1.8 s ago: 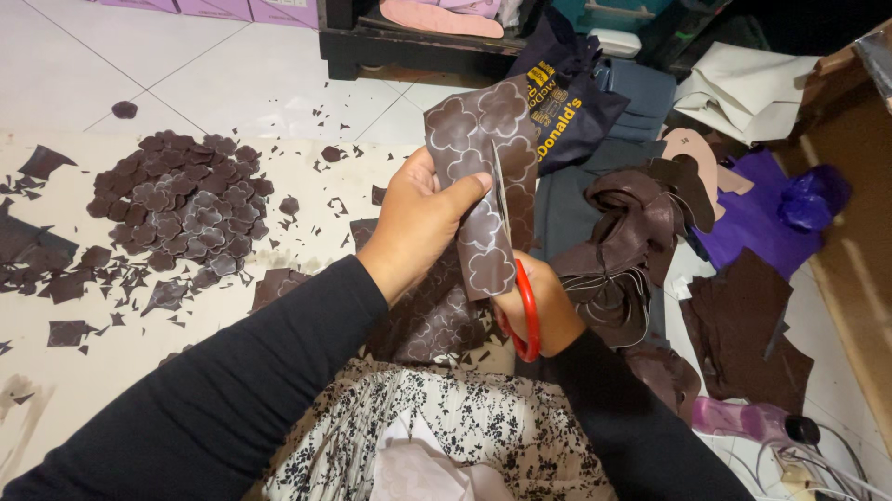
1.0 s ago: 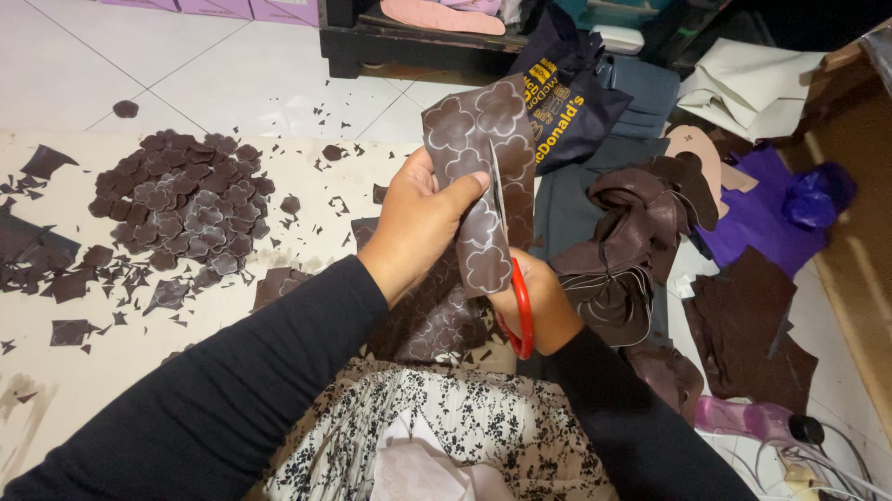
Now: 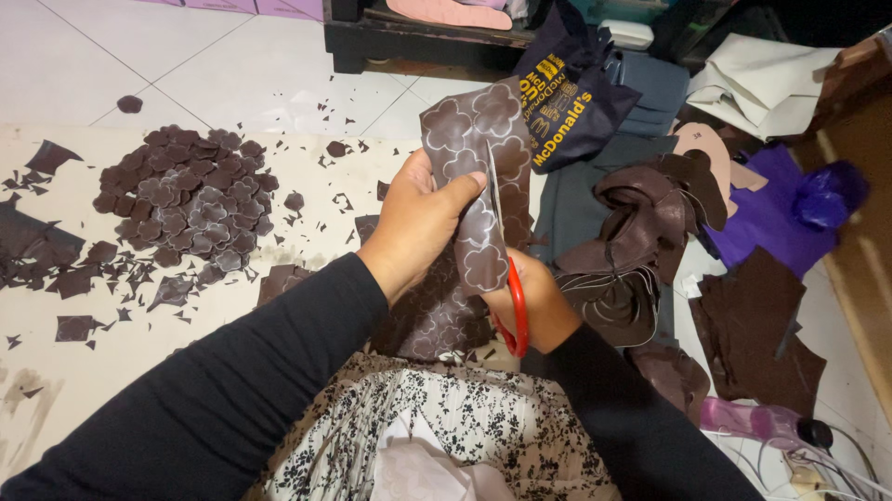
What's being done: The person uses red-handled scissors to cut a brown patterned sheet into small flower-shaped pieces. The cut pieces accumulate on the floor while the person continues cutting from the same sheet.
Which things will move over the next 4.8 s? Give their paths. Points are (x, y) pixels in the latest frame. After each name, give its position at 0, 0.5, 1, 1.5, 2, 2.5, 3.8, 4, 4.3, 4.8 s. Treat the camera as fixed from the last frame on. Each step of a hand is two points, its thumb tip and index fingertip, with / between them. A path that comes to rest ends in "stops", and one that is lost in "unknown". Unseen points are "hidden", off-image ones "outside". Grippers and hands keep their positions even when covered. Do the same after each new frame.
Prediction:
red-handled scissors: (509, 262) (505, 263) (503, 261) (500, 260) (498, 260) stops
brown flower-patterned strip: (484, 167) (480, 169) (478, 168) (474, 169) (470, 169) (470, 168) stops
left hand: (481, 176)/(474, 150) (477, 177)/(471, 158) (473, 179)/(468, 158) (471, 177)/(466, 156) (468, 178)/(463, 158) (467, 177)/(465, 155) (464, 179)/(464, 160) stops
right hand: (478, 282)/(471, 273) (476, 284)/(469, 273) (472, 284)/(469, 278) (469, 284)/(466, 278) (466, 284)/(463, 277) (466, 283)/(463, 280) (463, 284)/(462, 282) (469, 291)/(462, 278) (466, 291)/(458, 280) (461, 288)/(458, 277)

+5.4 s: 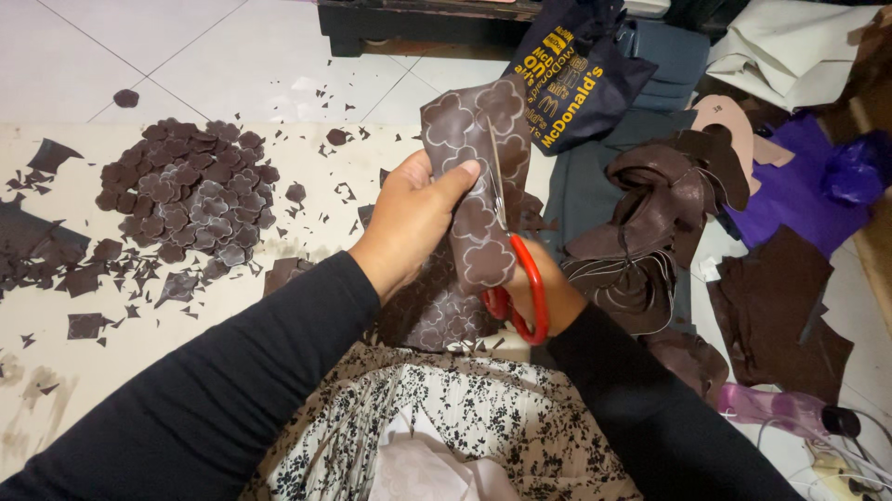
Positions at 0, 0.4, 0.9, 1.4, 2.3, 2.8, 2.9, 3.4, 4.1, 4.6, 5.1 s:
red-handled scissors: (510, 241) (509, 237) (517, 235) (518, 232) (517, 235) (510, 234) (515, 233) (511, 228) (519, 218) (514, 230) (536, 220)
brown flower-patterned strip: (485, 164) (478, 163) (473, 174) (466, 193) (462, 197) (444, 198) (456, 197) (442, 202) (443, 207) (496, 237) (543, 251)
narrow brown flower-patterned strip: hidden hidden hidden hidden hidden hidden hidden (458, 276) (437, 296) hidden hidden
left hand: (471, 168)/(478, 164) (467, 159)/(476, 151) (478, 153)/(487, 143) (483, 150)/(490, 138) (486, 151)/(492, 142) (475, 146)/(484, 144) (487, 152)/(492, 146) (485, 152)/(491, 147) (494, 162)/(499, 153) (472, 175)/(489, 169) (496, 200)/(505, 173)
right hand: (484, 260)/(479, 263) (493, 235)/(502, 279) (499, 237)/(512, 280) (508, 234)/(509, 274) (514, 226)/(481, 269) (504, 228)/(480, 276) (507, 223)/(468, 260) (507, 220)/(476, 268) (512, 210)/(504, 256) (519, 214)/(499, 274) (554, 202)/(518, 261)

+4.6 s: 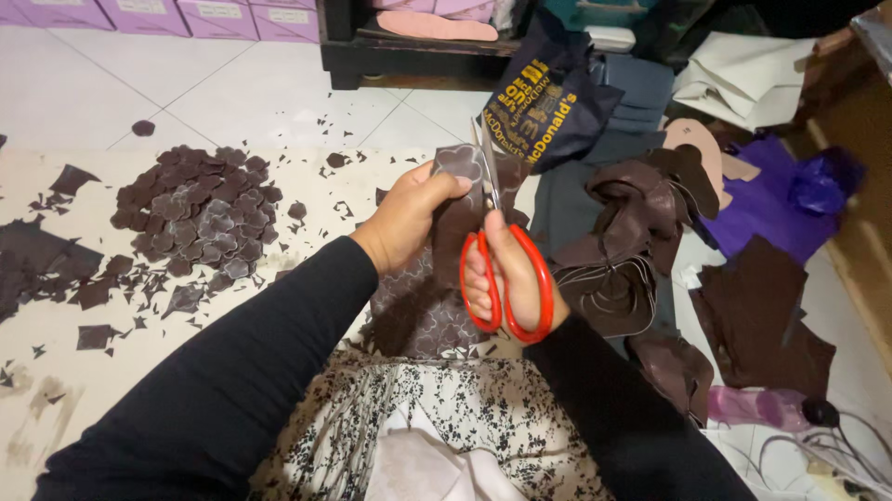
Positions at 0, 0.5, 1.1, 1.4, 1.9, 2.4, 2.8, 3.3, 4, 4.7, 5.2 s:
red-handled scissors: (498, 230) (516, 218) (567, 228) (637, 215) (647, 229) (616, 208) (604, 203) (624, 213) (588, 204) (578, 205) (608, 193)
brown flower-patterned strip: (467, 202) (500, 203) (331, 279) (299, 296) stops
narrow brown flower-patterned strip: hidden hidden hidden hidden (456, 311) (356, 266) (283, 287) (283, 287) (283, 287) hidden hidden
large brown flower-patterned sheet: (422, 306) (422, 306) (422, 306) (422, 306) (422, 306) (422, 306) (422, 306) (464, 243) (530, 170) (545, 203) (482, 178)
left hand: (458, 183)/(475, 178) (480, 203)/(488, 180) (335, 281)/(318, 279) (309, 273)/(271, 261) (440, 342)/(423, 318) (324, 294)/(323, 283) (356, 302)/(341, 298) (436, 315)/(439, 289) (435, 218)/(430, 217) (408, 105)/(428, 104) (339, 131)/(354, 136)
right hand: (502, 215)/(486, 271) (531, 200)/(501, 256) (563, 229)/(536, 268) (648, 197)/(601, 249) (658, 223)/(612, 277) (606, 199)/(582, 246) (585, 187)/(570, 235) (605, 199)/(592, 241) (563, 195)/(552, 222) (532, 213)/(547, 214) (549, 220)/(563, 198)

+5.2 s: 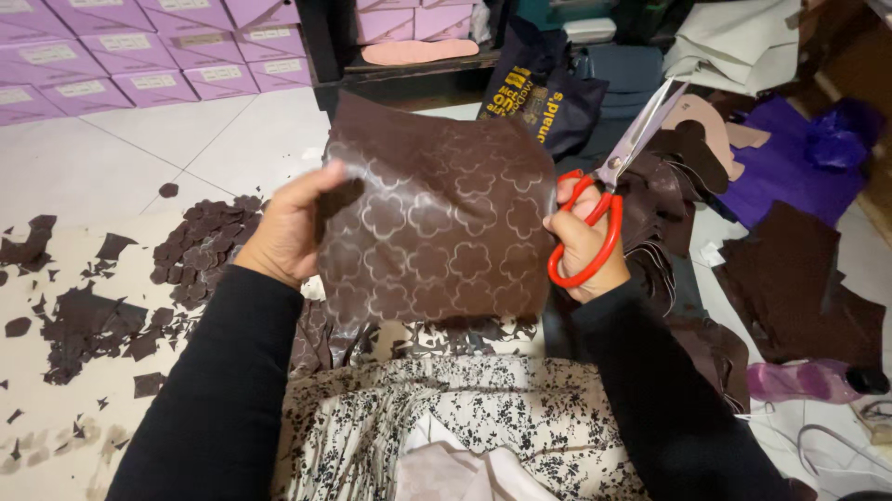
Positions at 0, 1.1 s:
red-handled scissors: (604, 188) (640, 188)
large brown flower-patterned sheet: (435, 216) (473, 223)
left hand: (339, 169)/(354, 171) (339, 138)/(365, 122)
right hand: (550, 221)/(561, 199) (589, 210)/(608, 201)

